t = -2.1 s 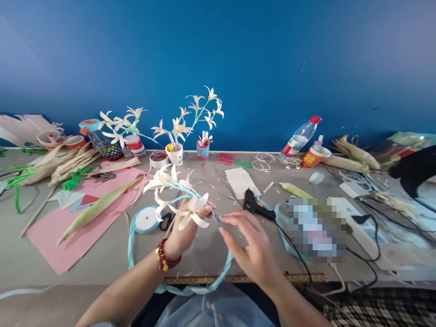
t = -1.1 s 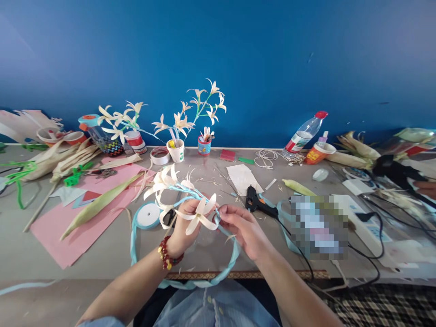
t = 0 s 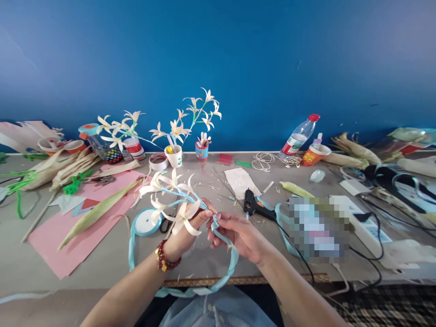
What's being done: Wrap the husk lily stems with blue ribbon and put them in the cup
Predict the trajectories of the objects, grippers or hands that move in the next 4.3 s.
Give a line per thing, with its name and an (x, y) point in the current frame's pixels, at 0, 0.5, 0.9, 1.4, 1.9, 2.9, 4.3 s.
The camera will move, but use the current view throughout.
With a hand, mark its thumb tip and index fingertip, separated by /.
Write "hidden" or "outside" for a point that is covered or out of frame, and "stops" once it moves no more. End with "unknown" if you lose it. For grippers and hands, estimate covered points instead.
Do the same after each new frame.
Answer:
husk lily stem with white flowers: (181, 197) (187, 194) (186, 194) (186, 195) (189, 189) (185, 193) (199, 184)
light blue ribbon: (230, 268) (226, 267) (222, 269) stops
left hand: (212, 211)/(216, 213) (209, 212)/(215, 215) (216, 215)/(216, 215) (211, 211)/(216, 211) (213, 213)/(217, 212) (211, 209)/(213, 209) (210, 209)/(209, 206)
right hand: (218, 220)/(212, 228) (215, 227)/(218, 228) (222, 225)/(222, 232) (219, 224)/(220, 229) (219, 220)/(221, 226) (217, 223)/(217, 220) (215, 218)/(214, 224)

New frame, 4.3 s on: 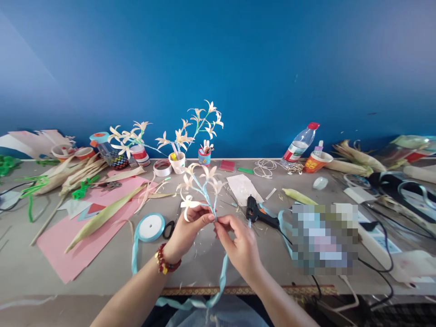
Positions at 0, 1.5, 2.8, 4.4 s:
husk lily stem with white flowers: (202, 190) (196, 180) (172, 191) (166, 186)
light blue ribbon: (223, 275) (209, 274) (213, 266) (210, 249)
left hand: (213, 215)/(212, 212) (202, 209)/(201, 208) (195, 211)/(196, 211) (193, 210)/(192, 208)
right hand: (218, 224)/(217, 231) (209, 232)/(212, 220) (267, 223)/(261, 212) (291, 249)/(290, 252)

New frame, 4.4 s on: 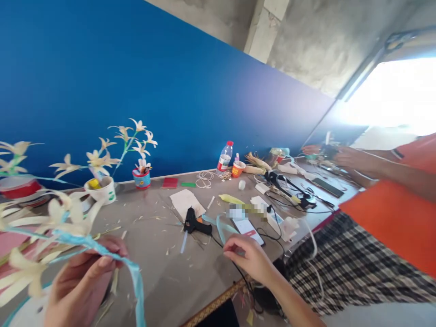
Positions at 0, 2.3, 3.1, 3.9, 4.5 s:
husk lily stem with white flowers: (61, 236) (76, 246) hidden (91, 245) (87, 248)
light blue ribbon: (139, 300) outside hidden outside outside
black-handled scissors: (109, 292) (116, 302) (174, 298) (162, 305) (156, 307)
left hand: (113, 256)/(112, 253) (119, 267)/(122, 265) unknown
right hand: (227, 250)/(226, 253) (138, 290)/(138, 281) (206, 300)/(210, 282) (200, 297)/(198, 287) (196, 298)/(199, 283)

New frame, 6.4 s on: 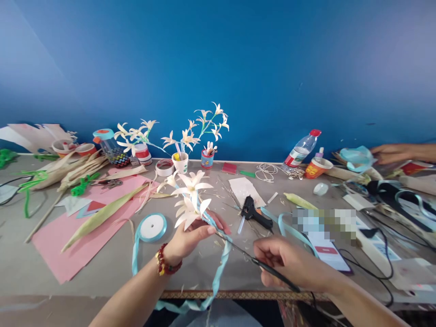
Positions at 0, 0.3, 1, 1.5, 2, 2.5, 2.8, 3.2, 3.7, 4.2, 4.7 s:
husk lily stem with white flowers: (191, 199) (192, 198) (193, 198) (193, 199) (196, 199) (200, 204) (199, 201) (201, 204) (201, 201) (199, 199) (197, 201)
black-handled scissors: (253, 260) (254, 258) (255, 258) (256, 257) (257, 257) (255, 258) (254, 256) (253, 255) (252, 254) (250, 252) (246, 248)
left hand: (214, 229)/(220, 231) (213, 227)/(219, 229) (216, 227)/(224, 228) (217, 228)/(224, 229) (219, 228)/(225, 229) (221, 230)/(230, 230) (220, 228)/(228, 226) (223, 228)/(233, 230) (221, 226)/(229, 227) (219, 223)/(225, 222) (219, 222)/(222, 222)
right hand: (258, 282)/(272, 267) (255, 279)/(273, 265) (253, 278)/(271, 264) (254, 281)/(275, 264) (253, 279)/(275, 262) (251, 278)/(273, 264) (252, 279)/(274, 264) (248, 271)/(270, 263) (248, 271)/(270, 263) (247, 268)/(271, 263) (241, 265)/(267, 259)

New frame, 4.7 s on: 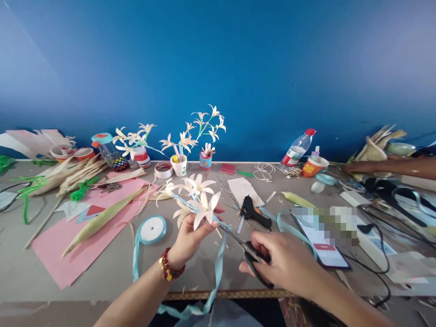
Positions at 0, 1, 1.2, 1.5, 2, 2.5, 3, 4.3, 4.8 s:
husk lily stem with white flowers: (196, 202) (194, 204) (197, 202) (195, 204) (180, 192) (157, 190) (159, 191) (164, 189) (173, 191)
light blue ribbon: (219, 272) (218, 273) (218, 273) (219, 273) (136, 259) stops
black-handled scissors: (245, 246) (245, 246) (243, 245) (243, 245) (235, 245) (208, 252) (210, 248) (206, 246) (206, 246)
black hot glue gun: (251, 211) (251, 211) (251, 211) (251, 211) (251, 211) (251, 211) (251, 211) (278, 183) (258, 218)
left hand: (218, 221)/(221, 222) (218, 221)/(220, 219) (217, 222)/(220, 220) (217, 222)/(220, 221) (203, 206)/(205, 206) (191, 201)/(189, 200) (191, 206)/(190, 204) (193, 203)/(192, 201) (197, 202)/(198, 202)
right hand: (241, 263)/(266, 257) (240, 259)/(265, 254) (240, 262)/(264, 254) (239, 263)/(263, 254) (236, 261)/(250, 253) (217, 261)/(215, 247) (214, 255)/(211, 251) (279, 188)/(266, 193) (246, 228)/(244, 238)

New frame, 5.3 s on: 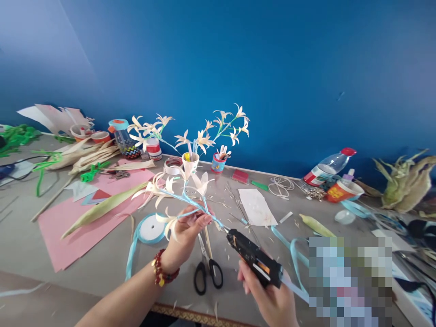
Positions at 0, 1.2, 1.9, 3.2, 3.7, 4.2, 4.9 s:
black hot glue gun: (255, 257) (255, 264) (254, 266) (251, 268) (257, 270) (285, 223) (256, 228)
right hand: (241, 261)/(242, 268) (243, 266)/(244, 285) (240, 270)/(244, 278) (240, 270)/(243, 283) (243, 271)/(246, 280) (280, 233)/(281, 231) (258, 235)/(259, 229)

